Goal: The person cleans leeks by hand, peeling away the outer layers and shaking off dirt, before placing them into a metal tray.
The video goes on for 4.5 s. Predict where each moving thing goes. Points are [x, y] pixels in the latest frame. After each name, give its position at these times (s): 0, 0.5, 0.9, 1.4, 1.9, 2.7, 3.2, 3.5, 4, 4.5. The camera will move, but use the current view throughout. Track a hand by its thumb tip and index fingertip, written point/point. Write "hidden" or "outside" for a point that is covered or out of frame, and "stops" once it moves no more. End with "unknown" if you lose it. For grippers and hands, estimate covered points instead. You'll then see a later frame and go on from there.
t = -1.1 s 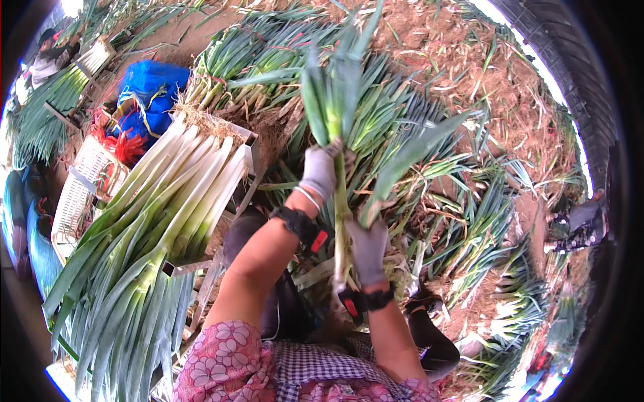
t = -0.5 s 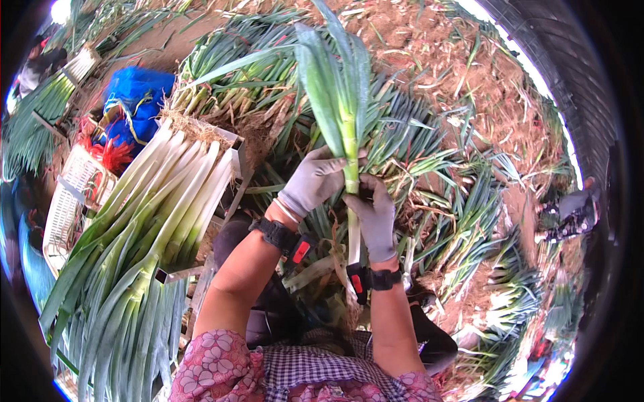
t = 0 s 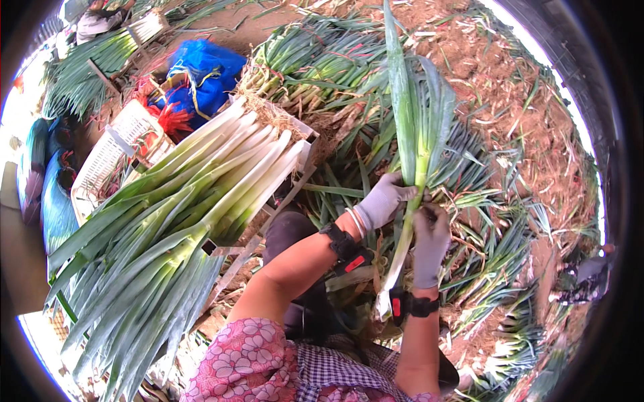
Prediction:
leek with long green leaves and white stalk: [419, 183] [408, 190] [394, 185] [401, 187] [402, 203] [377, 172] [343, 137] [351, 139] [373, 148] [473, 233]
left hand: [418, 188]/[423, 179] [402, 169]/[422, 180] [389, 149]/[418, 167] [398, 156]/[418, 161] [403, 168]/[426, 187] [387, 162]/[388, 167] [358, 128]/[353, 131] [360, 134]/[356, 137] [387, 142]/[387, 149] [457, 234]/[461, 192]
right hand: [420, 212]/[420, 212] [406, 232]/[404, 225] [368, 282]/[372, 278] [409, 219]/[407, 212] [360, 255]/[356, 250] [393, 268]/[387, 266] [397, 261]/[416, 231] [387, 254]/[388, 250] [406, 285]/[425, 258] [576, 265]/[586, 251]

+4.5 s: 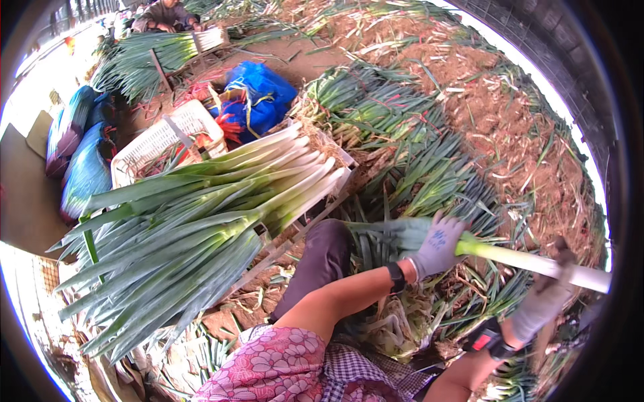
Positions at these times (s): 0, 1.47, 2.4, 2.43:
leek with long green leaves and white stalk: [473, 247] [249, 225] stops
left hand: [461, 256]/[466, 219] [231, 261]/[222, 227] [235, 256]/[233, 223] [236, 253]/[235, 221]
right hand: [560, 264]/[569, 254] [298, 199]/[289, 190] [301, 205]/[294, 195] [303, 204]/[295, 193]

